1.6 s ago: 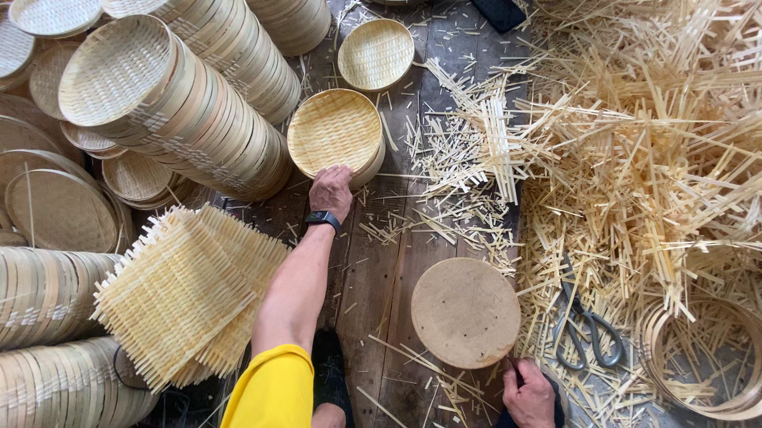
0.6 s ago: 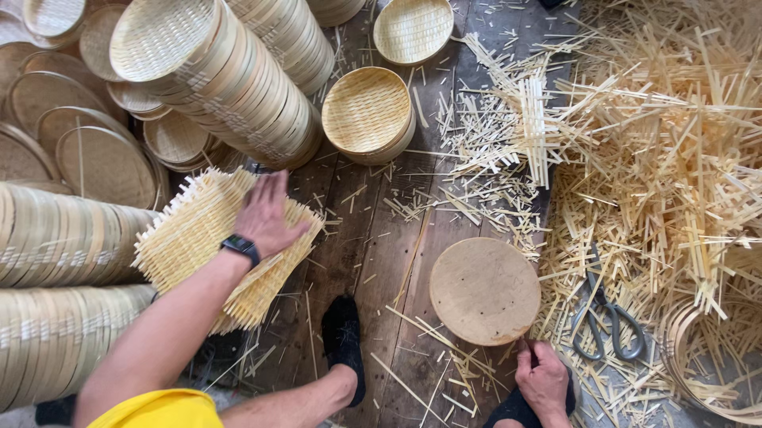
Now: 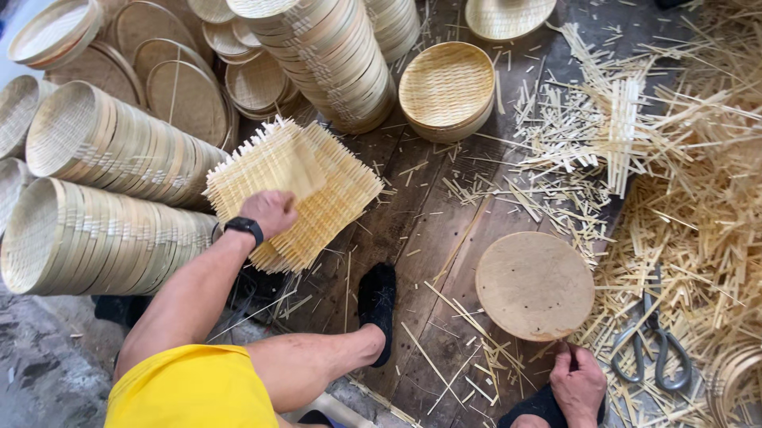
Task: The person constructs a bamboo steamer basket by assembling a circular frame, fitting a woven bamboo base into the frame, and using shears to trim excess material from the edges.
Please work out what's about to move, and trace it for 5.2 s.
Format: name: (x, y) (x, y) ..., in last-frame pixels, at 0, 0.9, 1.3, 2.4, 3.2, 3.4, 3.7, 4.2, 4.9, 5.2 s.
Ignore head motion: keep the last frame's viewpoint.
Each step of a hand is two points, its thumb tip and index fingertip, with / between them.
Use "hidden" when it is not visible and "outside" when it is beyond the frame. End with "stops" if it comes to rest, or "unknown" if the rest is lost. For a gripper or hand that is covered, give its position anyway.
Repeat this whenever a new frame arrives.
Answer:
woven bamboo mat: (272, 181) (544, 300) (535, 297) (536, 296) (536, 285) (538, 284) stops
left hand: (288, 211)/(286, 210) (506, 302)/(497, 272) (484, 275)/(475, 265) (492, 279)/(484, 236) (510, 336)/(545, 304) stops
right hand: (562, 346)/(566, 346) (586, 324)/(593, 314) (588, 323)/(599, 315) (585, 328)/(593, 324) (631, 341)/(640, 340) (716, 406)/(748, 413) (723, 426)/(733, 426) outside outside outside

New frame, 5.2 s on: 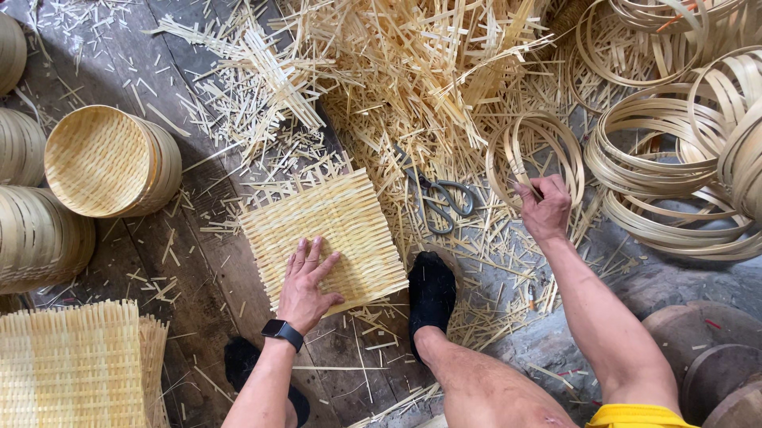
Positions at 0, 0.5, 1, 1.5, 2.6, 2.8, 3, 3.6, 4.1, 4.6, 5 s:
bamboo hoop: (542, 164) (535, 135) (338, 248) (299, 249) (336, 305) (268, 257) (303, 278) (304, 251) (329, 242) stops
left hand: (343, 302)/(339, 251) (349, 296)/(338, 252) (245, 230)/(269, 225) (211, 283)/(228, 257) (243, 252)/(280, 284) (165, 278)/(205, 262) (199, 263)/(224, 264) (214, 254)/(232, 250) (283, 261)/(273, 255) stops
right hand: (514, 187)/(527, 189) (494, 201)/(492, 204) (383, 215)/(392, 180) (327, 157)/(350, 140) (284, 264)/(285, 231) (333, 194)/(323, 204) (346, 197)/(341, 220) (357, 206)/(357, 204) (372, 218)/(372, 203) (377, 222)/(376, 211) (373, 215)/(376, 209)

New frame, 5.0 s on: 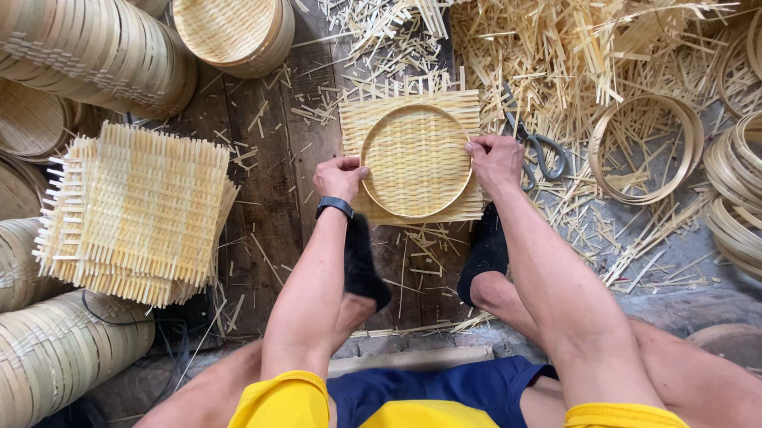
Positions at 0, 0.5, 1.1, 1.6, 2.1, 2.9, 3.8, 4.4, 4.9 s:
metal shears: (531, 143) (531, 143) (531, 143) (531, 143) (531, 143) (531, 143) (531, 143) (531, 143) (511, 147)
woven bamboo mat: (413, 159) (413, 159) (413, 159) (418, 149) (410, 150) (414, 161) (402, 165) (415, 147) (380, 135)
bamboo hoop: (416, 162) (416, 163) (415, 168) (421, 163) (413, 159) (414, 168) (404, 172) (415, 151) (401, 171)
left hand: (365, 170)/(356, 161) (366, 168)/(359, 162) (364, 165)/(360, 164) (411, 115)/(410, 112) (406, 103)/(405, 104) (408, 109)/(403, 122) (364, 147)/(368, 153) (417, 128)/(409, 104) (382, 207)/(381, 195)
right hand: (469, 145)/(472, 141) (468, 148)/(473, 143) (463, 150)/(469, 144) (397, 214)/(388, 171) (418, 103)/(424, 108) (440, 107)/(450, 140) (368, 120)/(398, 134) (589, 145)/(604, 144) (515, 180)/(533, 156)

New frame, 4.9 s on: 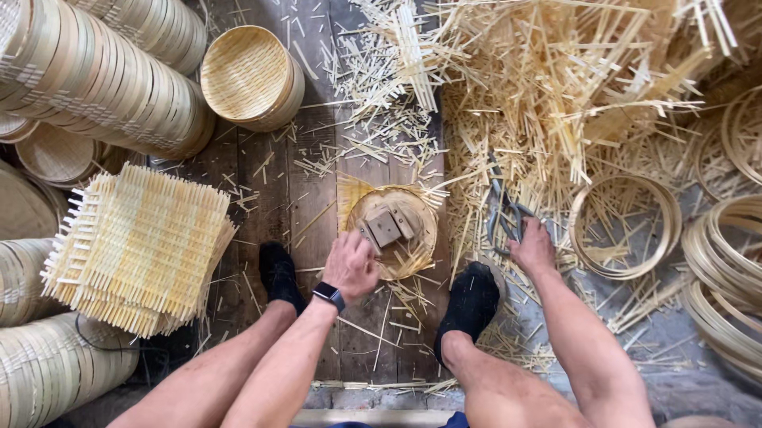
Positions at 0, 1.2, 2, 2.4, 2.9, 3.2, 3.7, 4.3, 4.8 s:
round wooden mold: (391, 231) (411, 224) (418, 227) (418, 231) (411, 231) stops
metal shears: (505, 212) (470, 222) (481, 216) (481, 215) (475, 211) (478, 216) (473, 215) stops
woven bamboo mat: (369, 202) (401, 194) (410, 194) (414, 197) (412, 202) stops
bamboo hoop: (391, 232) (411, 224) (417, 227) (417, 231) (411, 231) stops
left hand: (369, 265)/(369, 254) (426, 241)/(387, 197) (426, 252)/(412, 198) (417, 259)/(422, 202) (432, 250)/(420, 201) (423, 260)/(435, 215) (432, 254)/(418, 203) (435, 252)/(419, 206) (425, 263)/(433, 222)
right hand: (509, 243)/(528, 222) (474, 244)/(499, 226) (489, 226)/(513, 221) (494, 226)/(514, 214) (480, 226)/(506, 208) (501, 221)/(510, 219) (494, 221)/(507, 214) (481, 234)/(505, 212) (480, 228)/(503, 217)

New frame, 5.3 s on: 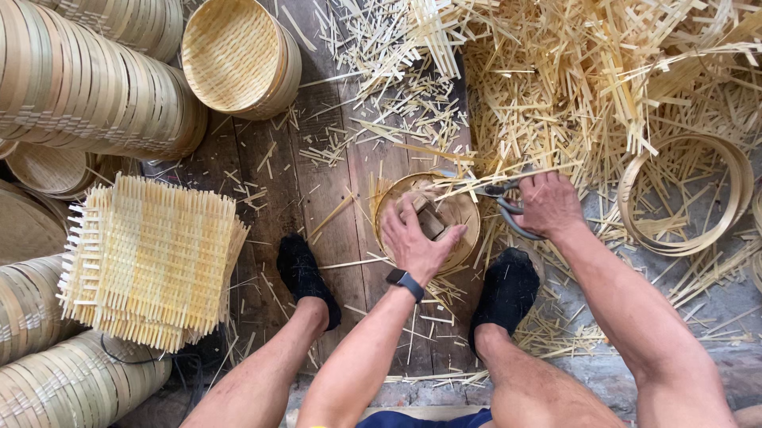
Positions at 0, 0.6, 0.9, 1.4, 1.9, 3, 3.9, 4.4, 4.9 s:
metal shears: (493, 190) (482, 187) (491, 192) (488, 191) (482, 190) (549, 174) stops
left hand: (458, 231)/(413, 190) (453, 246)/(442, 193) (434, 233)/(417, 184) (422, 237)/(438, 194) (417, 241)/(444, 212) (415, 183)/(411, 179) (390, 226)/(388, 224) (391, 238)/(399, 236) (411, 251)/(415, 251)
right hand: (507, 206)/(533, 187) (493, 203)/(517, 178) (510, 199)/(529, 192) (508, 197)/(524, 187) (496, 201)/(520, 181) (486, 212)/(493, 205) (480, 226)/(483, 226) (476, 234)/(471, 235) (464, 236)/(464, 242)

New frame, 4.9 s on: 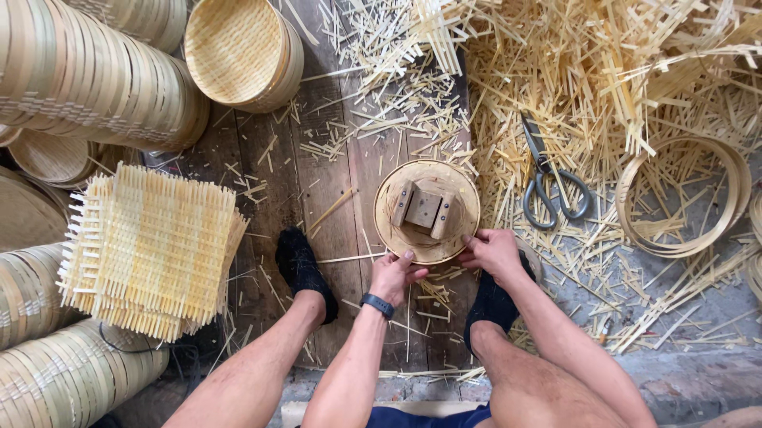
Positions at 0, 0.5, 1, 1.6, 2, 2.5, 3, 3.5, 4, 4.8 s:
round wooden mold: (426, 210) (454, 209) (460, 206) (500, 229) (496, 232) (497, 237) (495, 235) (424, 201) (416, 204) (416, 199)
woven bamboo mat: (427, 171) (436, 191) (442, 188) (391, 205) (395, 169) (216, 38) (222, 42) (210, 41) stops
bamboo hoop: (426, 212) (441, 197) (445, 193) (391, 205) (395, 169) (216, 38) (222, 42) (210, 41) stops
woven bamboo mat: (167, 243) (167, 243) (167, 243) (167, 243) (167, 243) (167, 243) (167, 243) (167, 243) (165, 233) (179, 206)
left hand: (409, 251)/(413, 251) (418, 213)/(412, 188) (406, 190)/(415, 179) (404, 199)/(380, 176) (389, 224)/(402, 210) (254, 94)/(256, 84) (256, 94)/(257, 80) (372, 192)/(368, 179) (227, 243)/(169, 209) (228, 254)/(171, 220)
right hand: (462, 238)/(462, 243) (465, 205)/(459, 189) (475, 208)/(458, 191) (540, 237)/(513, 214) (530, 244)/(508, 218) (532, 243)/(512, 227) (528, 237)/(512, 220) (473, 196)/(444, 195) (451, 224)/(437, 230) (464, 239)/(452, 248)

